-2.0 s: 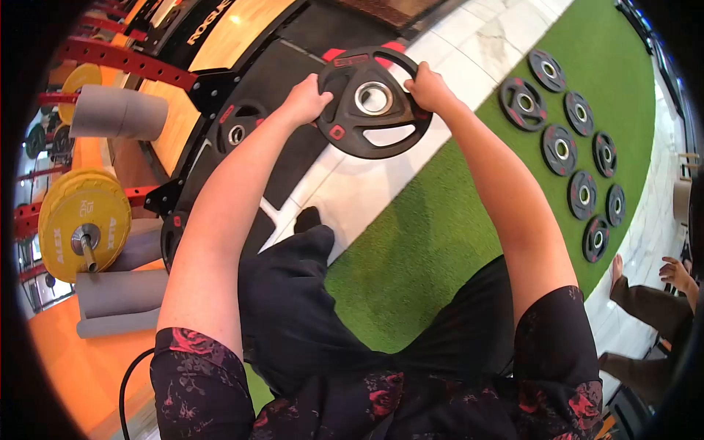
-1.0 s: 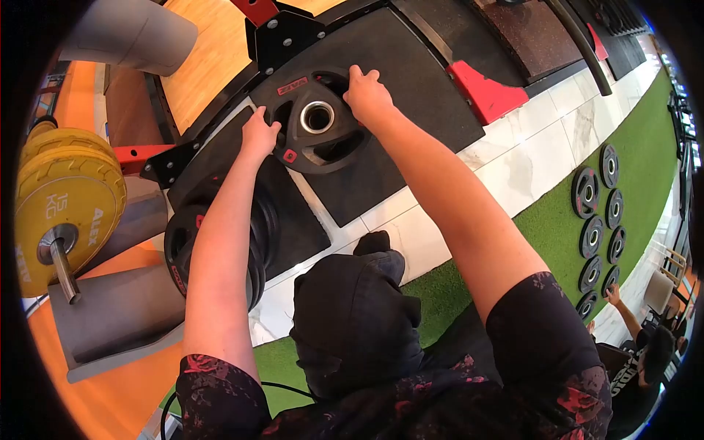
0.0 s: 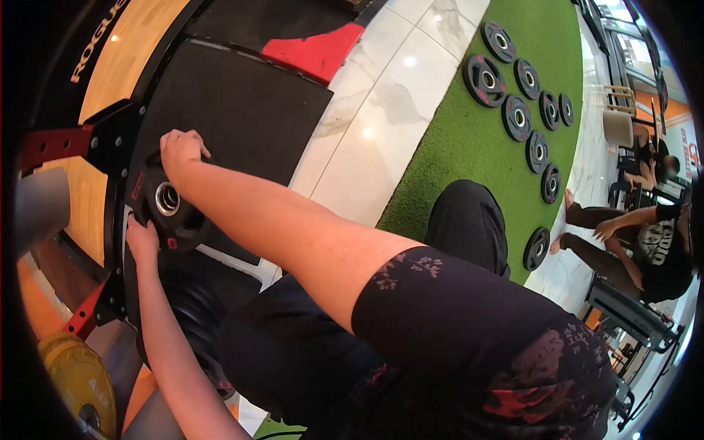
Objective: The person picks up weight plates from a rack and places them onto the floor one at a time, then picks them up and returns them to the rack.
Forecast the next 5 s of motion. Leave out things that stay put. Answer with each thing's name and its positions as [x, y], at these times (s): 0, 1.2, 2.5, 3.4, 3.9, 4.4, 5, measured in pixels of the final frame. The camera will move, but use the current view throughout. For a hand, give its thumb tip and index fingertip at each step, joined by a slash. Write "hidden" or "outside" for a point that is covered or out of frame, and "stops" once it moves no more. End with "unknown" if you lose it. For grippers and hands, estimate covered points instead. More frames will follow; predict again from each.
large black tri-grip weight plate: [536, 249] [536, 249] [523, 242] [507, 168] [279, 120] [160, 201] [164, 201]
left hand: [147, 221]/[132, 212] [556, 186]/[557, 173] [533, 227]/[527, 216] [497, 157]/[484, 152] [208, 135]/[192, 140] [136, 225]/[134, 230] [144, 223]/[141, 226]
right hand: [178, 159]/[178, 133] [562, 223]/[568, 227] [528, 256]/[529, 258] [524, 171]/[527, 169] [336, 87]/[350, 70] [180, 156]/[184, 144] [187, 155]/[196, 142]

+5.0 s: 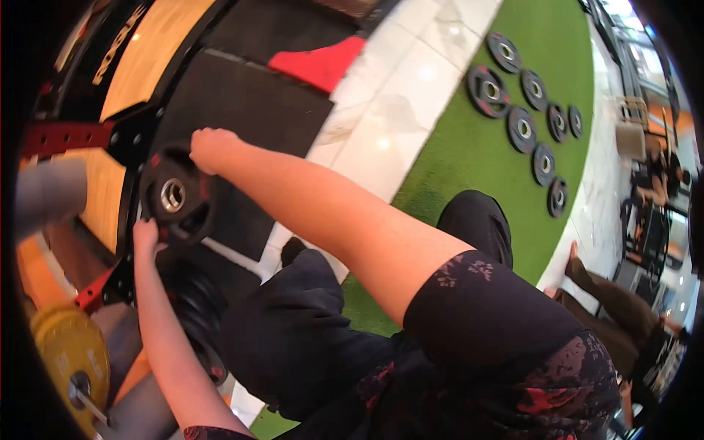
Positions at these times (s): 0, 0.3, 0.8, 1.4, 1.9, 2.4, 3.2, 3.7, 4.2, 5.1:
small black open-grip weight plate: [488, 91] [488, 91] [488, 91] [488, 90] [487, 91] [456, 88] [268, 121] [264, 122] [266, 115] [266, 115]
left hand: [156, 214]/[153, 217] [157, 178]/[143, 172] [514, 75]/[496, 55] [481, 85]/[478, 73] [475, 86]/[466, 69] [447, 86]/[434, 74] [260, 144]/[250, 144] [253, 156]/[228, 155] [450, 76]/[440, 54] [505, 127]/[492, 114]
right hand: [197, 156]/[206, 145] [309, 116]/[306, 104] [529, 122]/[534, 109] [500, 107]/[512, 108] [500, 110]/[510, 111] [474, 103]/[484, 102] [302, 108]/[304, 91] [306, 105]/[298, 89] [493, 111]/[495, 106] [521, 145]/[534, 151]

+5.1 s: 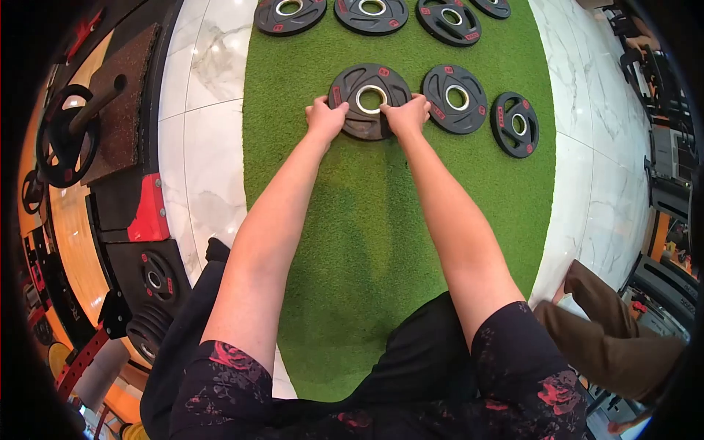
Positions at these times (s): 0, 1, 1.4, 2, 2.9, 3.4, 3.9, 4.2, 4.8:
small black solid weight plate: [370, 100] [179, 231] [147, 282] [153, 282] stops
small black solid weight plate: [454, 98] [454, 98] [454, 98] [454, 98] [454, 98] [453, 97] [440, 107] [440, 106] [246, 143]
left hand: [343, 104]/[323, 99] [153, 251]/[155, 241] [146, 296]/[144, 289] [158, 296]/[159, 294] [126, 230]/[119, 217] [372, 92]/[347, 70] [432, 105]/[407, 97] [436, 96]/[426, 101] [197, 170]/[205, 176]
right hand: [382, 108]/[416, 97] [192, 218]/[204, 181] [149, 272]/[145, 247] [148, 272]/[140, 253] [185, 204]/[185, 171] [437, 78]/[458, 59] [464, 98]/[479, 80] [461, 97]/[477, 80] [244, 141]/[254, 92]

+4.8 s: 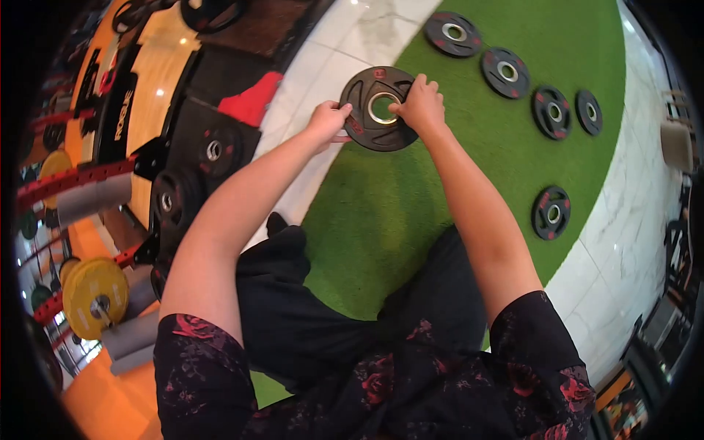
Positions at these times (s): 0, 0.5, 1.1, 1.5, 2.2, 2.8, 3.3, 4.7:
small black solid weight plate: [383, 108] [223, 143] [218, 153] [215, 154] [219, 151] [219, 151] [219, 151] hidden
small black open-grip weight plate: [551, 212] [551, 212] [551, 212] [551, 212] [551, 212] [549, 211] [528, 188] [204, 153]
left hand: [350, 103]/[348, 109] [200, 159]/[206, 156] [201, 167]/[205, 164] [201, 162]/[196, 164] [461, 91]/[453, 74] [539, 212]/[533, 188] [518, 177]/[507, 175] [197, 170]/[200, 168]
right hand: [393, 109]/[419, 86] [218, 141]/[225, 113] [212, 151]/[216, 127] [210, 146]/[216, 123] [516, 131]/[538, 134] [551, 213]/[565, 219] [533, 193]/[552, 194] [207, 148]/[210, 123]

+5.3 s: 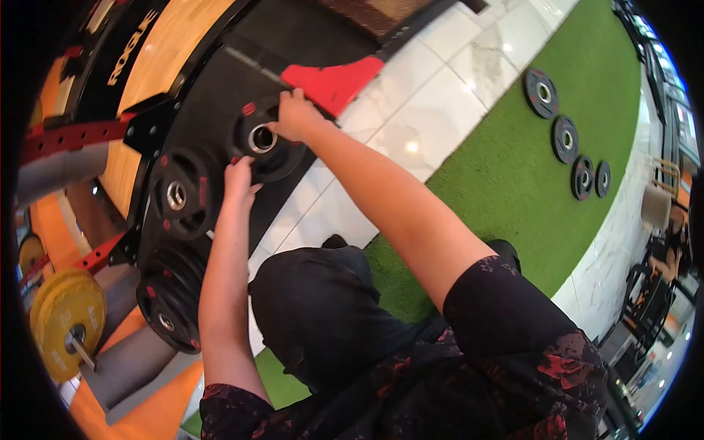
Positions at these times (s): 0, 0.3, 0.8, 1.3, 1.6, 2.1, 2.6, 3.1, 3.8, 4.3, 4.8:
small black solid weight plate: [541, 92] [541, 92] [541, 92] [539, 98] [524, 132] [516, 148] [499, 156] [374, 81] [257, 137] stops
left hand: [253, 156]/[252, 156] [302, 111]/[278, 100] [533, 111]/[517, 96] [536, 119]/[521, 106] [518, 134]/[500, 121] [518, 144]/[494, 134] [501, 150]/[478, 146] [369, 80]/[332, 75] [253, 143]/[226, 156] [255, 143]/[219, 140] [517, 99]/[500, 81]
right hand: [272, 129]/[289, 97] [372, 108]/[384, 86] [547, 125]/[557, 110] [536, 120]/[545, 103] [530, 151]/[536, 143] [529, 156]/[543, 154] [513, 163]/[531, 157] [398, 85]/[434, 66] [261, 132]/[282, 96] [287, 123]/[308, 93] [554, 129]/[567, 131]

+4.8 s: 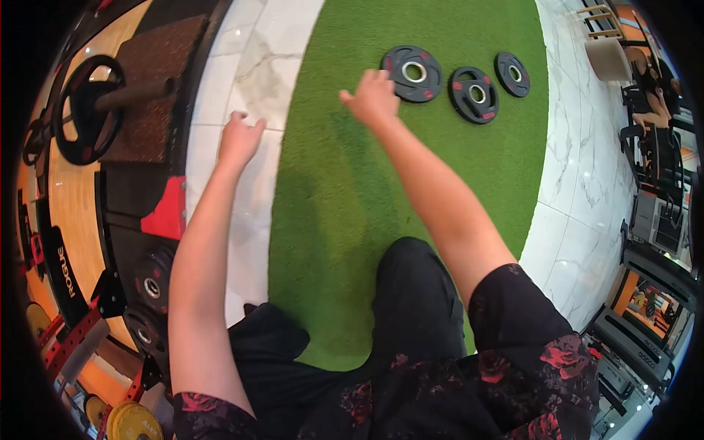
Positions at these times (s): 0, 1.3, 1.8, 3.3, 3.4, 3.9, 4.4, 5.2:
small black solid weight plate: [412, 74] [392, 115] [222, 194] [151, 287] stops
small black open-grip weight plate: [474, 93] [474, 93] [474, 93] [474, 93] [474, 93] [475, 95] [468, 96] [372, 134]
left hand: [263, 119]/[243, 116] [385, 120]/[342, 120] [216, 207]/[181, 219] [153, 219]/[135, 220] [192, 177]/[170, 173] [454, 95]/[431, 76] [476, 97]/[446, 82] [372, 138]/[326, 140]
right hand: [344, 95]/[372, 77] [404, 115]/[428, 93] [226, 198]/[238, 156] [197, 180]/[213, 151] [267, 137]/[290, 110] [490, 105]/[509, 103] [481, 101]/[501, 100] [391, 134]/[419, 114]

